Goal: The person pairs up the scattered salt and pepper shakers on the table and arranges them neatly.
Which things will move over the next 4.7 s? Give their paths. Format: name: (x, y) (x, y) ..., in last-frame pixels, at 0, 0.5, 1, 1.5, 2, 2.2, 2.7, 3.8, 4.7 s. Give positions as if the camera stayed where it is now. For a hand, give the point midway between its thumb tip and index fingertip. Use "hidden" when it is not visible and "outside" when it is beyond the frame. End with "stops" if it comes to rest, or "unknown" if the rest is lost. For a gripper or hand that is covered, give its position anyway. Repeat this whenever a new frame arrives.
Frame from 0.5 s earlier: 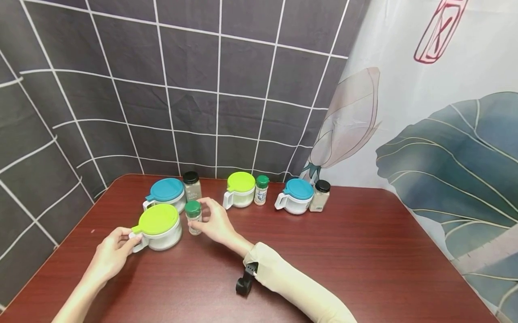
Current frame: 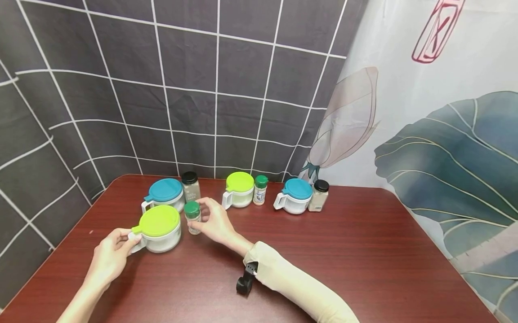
white seasoning pot with lime-green lid: (161, 228) (164, 227) (175, 225) (184, 226) (190, 225) (192, 226) (197, 225) (213, 220) (224, 219)
small shaker with green cap: (193, 218) (197, 217) (208, 217) (217, 218) (223, 219) (226, 219) (232, 219) (244, 216) (255, 215)
left hand: (139, 236) (142, 236) (153, 234) (163, 233) (169, 232) (173, 232) (178, 231) (195, 224) (205, 222)
right hand: (193, 215) (197, 214) (208, 214) (217, 215) (224, 216) (226, 216) (232, 216) (245, 213) (256, 211)

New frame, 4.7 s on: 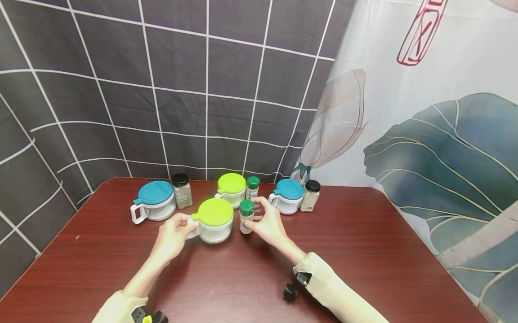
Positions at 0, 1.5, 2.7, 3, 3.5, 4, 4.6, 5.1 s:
white seasoning pot with lime-green lid: (215, 221) (229, 217) (234, 215) stops
small shaker with green cap: (247, 216) (256, 213) stops
left hand: (197, 224) (212, 219) (218, 217) (218, 217) (218, 217) (218, 216) stops
right hand: (248, 212) (259, 209) (260, 206) stops

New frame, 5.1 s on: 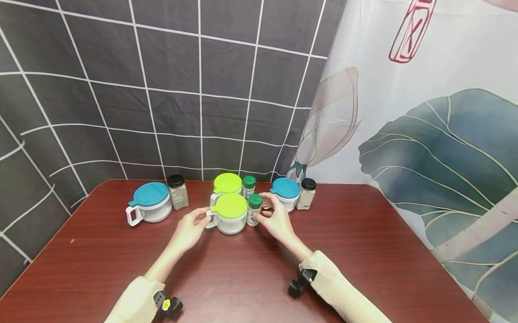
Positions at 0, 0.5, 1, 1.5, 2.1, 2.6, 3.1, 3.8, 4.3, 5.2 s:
left hand: (210, 214) (208, 215) (206, 217) (194, 213) (181, 210) (171, 208) (159, 204) (150, 201) (143, 199) (131, 197)
right hand: (260, 205) (261, 205) (263, 203) (257, 199) (250, 195) (238, 193) (223, 196) (209, 193) (200, 192) (190, 189)

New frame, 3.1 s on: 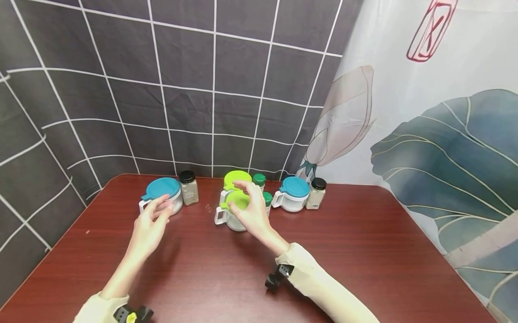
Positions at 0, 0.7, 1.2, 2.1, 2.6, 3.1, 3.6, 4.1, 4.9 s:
left hand: (172, 200) (163, 197) (156, 194) (145, 191) (140, 191) (140, 191) (141, 193) (144, 196) (146, 200)
right hand: (234, 193) (220, 190) (212, 188) (202, 186) (197, 184) (195, 182) (193, 180) stops

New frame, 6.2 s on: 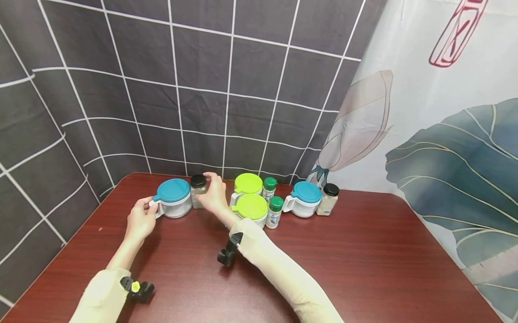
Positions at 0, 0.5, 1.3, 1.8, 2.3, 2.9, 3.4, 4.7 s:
glass shaker with black cap: (199, 191) (198, 192) (199, 194) (199, 195) (198, 198) (198, 200) (199, 201) (211, 205)
left hand: (153, 202) (150, 202) (154, 205) (156, 208) (153, 210) (150, 209) (149, 212) (158, 210)
right hand: (202, 186) (201, 188) (201, 191) (202, 192) (201, 195) (200, 197) (201, 198) (212, 201)

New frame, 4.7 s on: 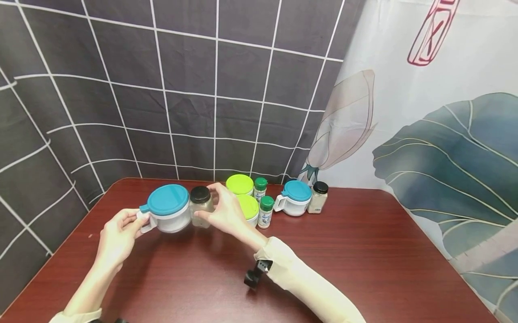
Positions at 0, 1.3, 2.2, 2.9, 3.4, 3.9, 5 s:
white seasoning pot with blue lid: (170, 208) (189, 210) (210, 218) (228, 222) (240, 229) (249, 233) (272, 236)
glass shaker with black cap: (201, 206) (222, 212) (243, 219) (259, 224) (270, 231) (279, 235) (300, 238)
left hand: (148, 214) (167, 214) (191, 221) (207, 225) (221, 231) (231, 235) (255, 238)
right hand: (203, 202) (223, 208) (243, 216) (260, 221) (272, 228) (281, 232) (302, 235)

